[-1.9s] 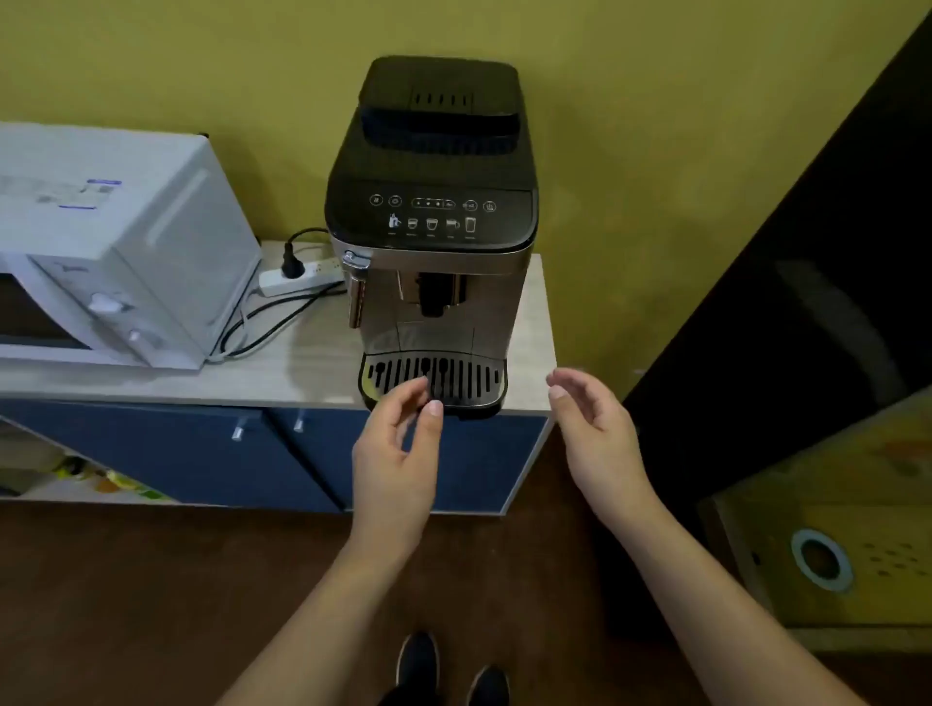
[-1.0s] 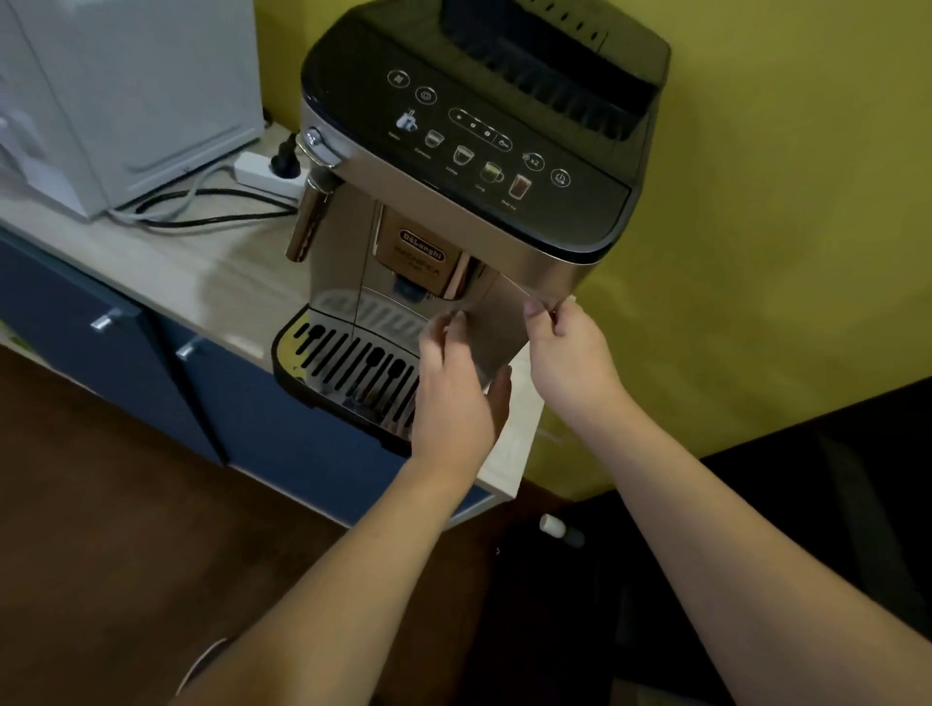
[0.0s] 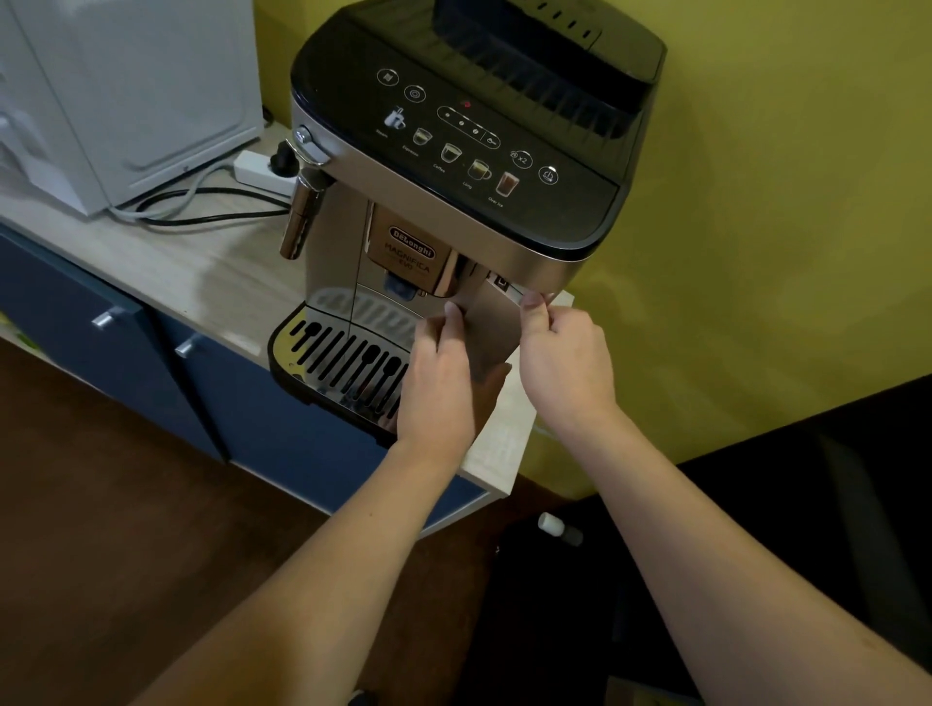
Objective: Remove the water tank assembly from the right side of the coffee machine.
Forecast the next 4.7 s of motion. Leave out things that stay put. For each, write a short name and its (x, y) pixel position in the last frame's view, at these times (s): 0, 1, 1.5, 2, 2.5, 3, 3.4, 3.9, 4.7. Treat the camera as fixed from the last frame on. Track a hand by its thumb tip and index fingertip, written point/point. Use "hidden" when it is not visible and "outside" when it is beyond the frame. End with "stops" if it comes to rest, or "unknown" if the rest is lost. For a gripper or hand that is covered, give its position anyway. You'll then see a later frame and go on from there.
clear water tank with silver front: (492, 332) (506, 342) (504, 349) (502, 350) (493, 357) (469, 418) (555, 441) (578, 339) (560, 344)
long clear plastic tank lid: hidden hidden hidden hidden (505, 331) (495, 379) (597, 408) (607, 315) (597, 289)
left hand: (503, 359)/(456, 301) (523, 358)/(459, 300) (532, 355)/(468, 305) (524, 373)/(472, 337) (521, 381)/(472, 336) (498, 512)/(438, 454) (606, 574)/(540, 501) (623, 401)/(566, 359) (591, 312)/(587, 310)
right hand: (534, 289)/(526, 345) (530, 310)/(529, 322) (529, 307)/(523, 328) (524, 316)/(515, 324) (529, 313)/(521, 310) (495, 393)/(503, 401) (574, 436)/(591, 453) (598, 344)/(590, 339) (618, 326)/(595, 281)

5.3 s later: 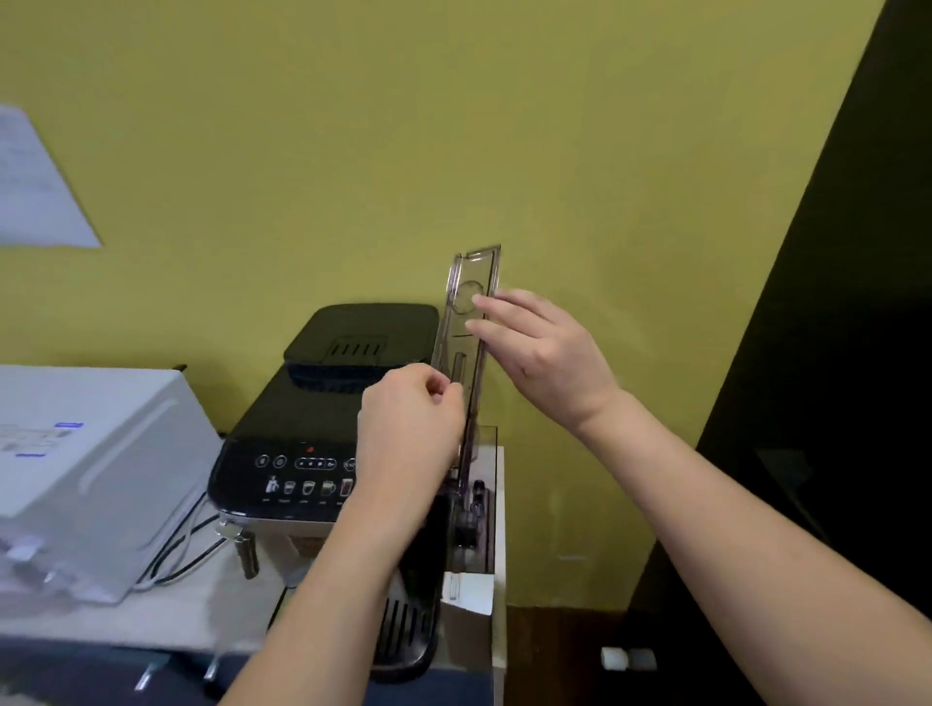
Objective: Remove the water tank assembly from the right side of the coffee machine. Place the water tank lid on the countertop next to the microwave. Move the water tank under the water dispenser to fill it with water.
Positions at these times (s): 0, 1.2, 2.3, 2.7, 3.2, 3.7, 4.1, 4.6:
clear water tank with silver front: (470, 531) (470, 531) (475, 528) (478, 500) (477, 504) (514, 566) (571, 685) outside
long clear plastic tank lid: (463, 357) (199, 537) (195, 578) stops
left hand: (453, 378)/(457, 395) (162, 558)/(156, 572) (407, 621)/(401, 618) (503, 567)/(458, 529) (497, 551)/(442, 527) (489, 643)/(455, 578) outside/(514, 669) outside
right hand: (492, 331)/(480, 322) (201, 575)/(208, 536) (469, 678)/(469, 687) (536, 545)/(497, 485) (505, 516)/(445, 483) (515, 606)/(490, 541) outside/(576, 655) outside

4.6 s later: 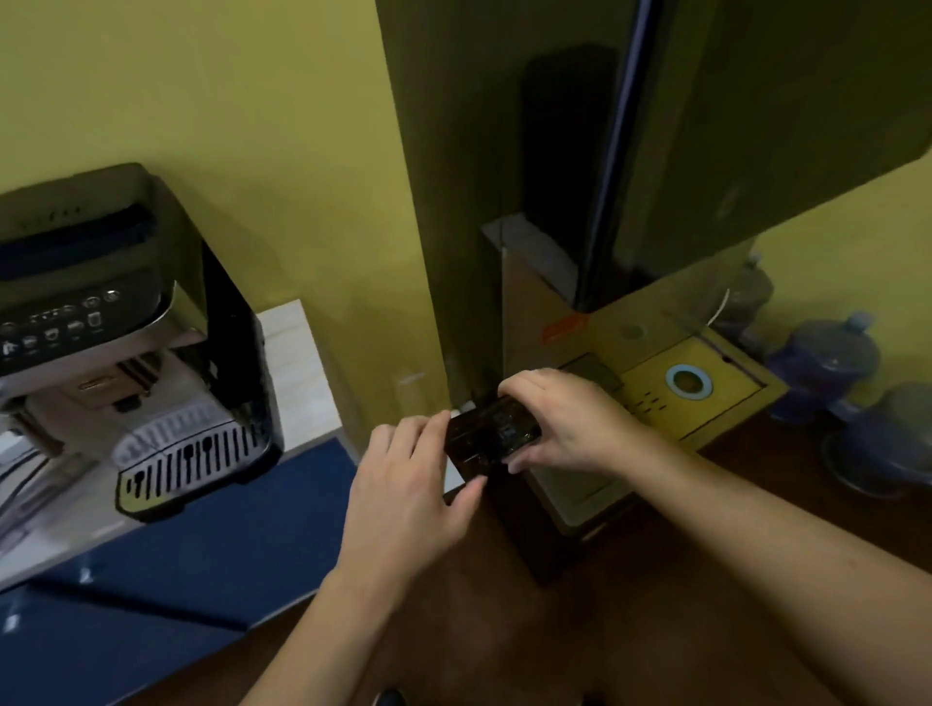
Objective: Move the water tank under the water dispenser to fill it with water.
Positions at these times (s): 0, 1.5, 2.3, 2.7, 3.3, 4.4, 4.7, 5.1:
clear water tank with silver front: (492, 434) (668, 400) (667, 385) (672, 389) (716, 361) (786, 270) (800, 266) (797, 268)
left hand: (485, 476)/(445, 414) (733, 372)/(702, 346) (716, 352)/(701, 335) (728, 355)/(711, 338) (770, 333)/(721, 301) (801, 263)/(750, 233) (810, 261)/(763, 231) (817, 258)/(764, 225)
right hand: (506, 465)/(494, 390) (694, 444)/(681, 394) (691, 439)/(656, 390) (706, 443)/(661, 403) (761, 372)/(747, 322) (883, 242)/(868, 202) (884, 213)/(907, 135) (861, 221)/(899, 132)

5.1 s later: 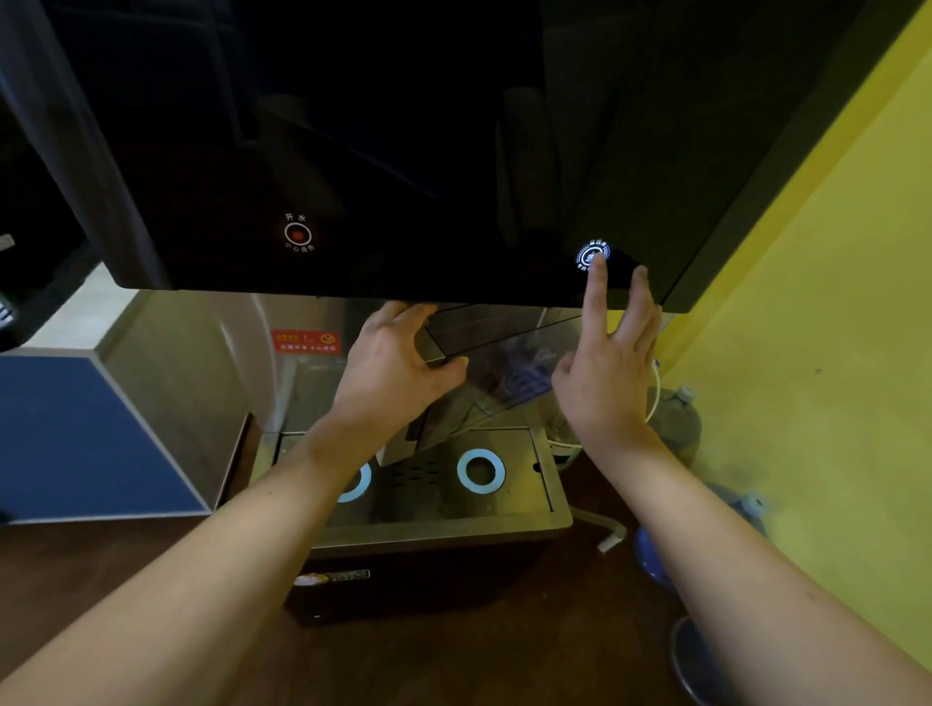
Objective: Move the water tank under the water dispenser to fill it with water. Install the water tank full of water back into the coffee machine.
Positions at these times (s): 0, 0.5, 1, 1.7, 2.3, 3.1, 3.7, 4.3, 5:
clear water tank with silver front: (495, 371) (494, 371) (494, 374) (492, 373) (496, 373) (498, 372) (448, 422) (56, 476) outside
left hand: (466, 358)/(443, 302) (463, 360)/(443, 303) (463, 361)/(438, 305) (460, 363)/(431, 306) (466, 364)/(434, 302) (466, 366)/(434, 306) (415, 431)/(391, 363) outside outside
right hand: (575, 351)/(601, 260) (575, 349)/(608, 260) (576, 349)/(609, 260) (579, 350)/(610, 260) (580, 350)/(612, 260) (567, 352)/(575, 308) (464, 418)/(462, 336) (85, 471)/(115, 374) outside

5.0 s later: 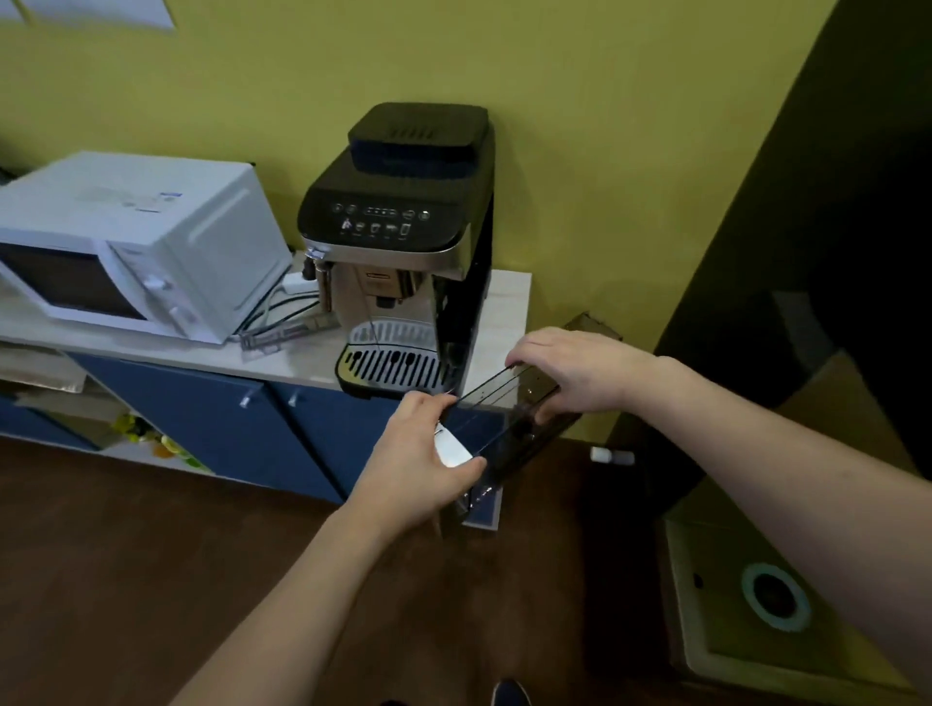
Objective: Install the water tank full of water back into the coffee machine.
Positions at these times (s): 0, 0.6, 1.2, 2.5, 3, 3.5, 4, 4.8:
clear water tank with silver front: (510, 415) (502, 288) (500, 276) (503, 265) stops
long clear plastic tank lid: (288, 333) (288, 333) (288, 333) (310, 329) (239, 225) outside (550, 13) (507, 258)
left hand: (487, 457)/(457, 391) (512, 320)/(472, 293) (516, 310)/(472, 292) (256, 351)/(254, 338) (228, 284)/(212, 266) (274, 111)/(240, 87) (513, 127)/(478, 85) (513, 289)/(492, 281)
right hand: (534, 419)/(507, 359) (528, 291)/(496, 270) (520, 272)/(479, 257) (295, 333)/(301, 343) (217, 230)/(225, 234) (244, 36)/(255, 30) (535, 45)/(537, 48) (520, 269)/(529, 271)

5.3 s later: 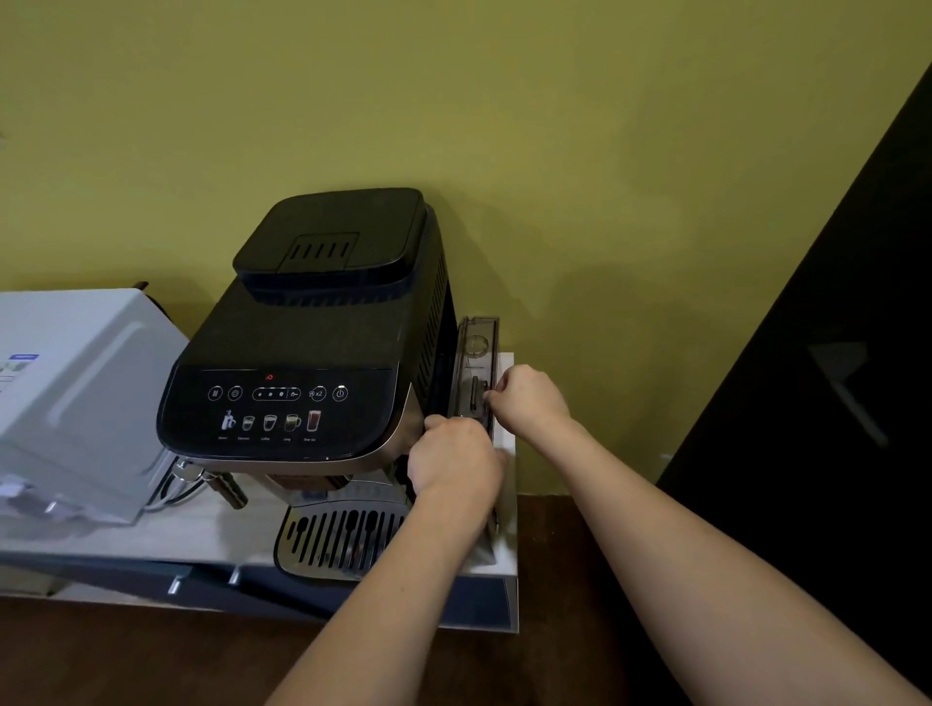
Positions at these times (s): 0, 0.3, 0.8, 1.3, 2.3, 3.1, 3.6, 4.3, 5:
clear water tank with silver front: (475, 415) (475, 415) (475, 415) (475, 415) (480, 417) (367, 623) (314, 679) (348, 612) (347, 601)
long clear plastic tank lid: (475, 381) (471, 380) (467, 378) (470, 378) (482, 395) (393, 583) (337, 629) (360, 573) (359, 568)
left hand: (490, 443)/(458, 435) (484, 442)/(454, 434) (484, 439)/(449, 430) (471, 450)/(443, 436) (499, 475)/(461, 439) outside/(337, 647) outside/(286, 682) (371, 703)/(315, 610) (375, 684)/(322, 605)
right hand: (490, 394)/(500, 400) (488, 396)/(498, 404) (486, 391)/(495, 400) (489, 399)/(496, 402) (494, 403)/(499, 419) (406, 591)/(416, 621) (367, 621)/(368, 669) (386, 559)/(393, 576) (377, 541)/(395, 574)

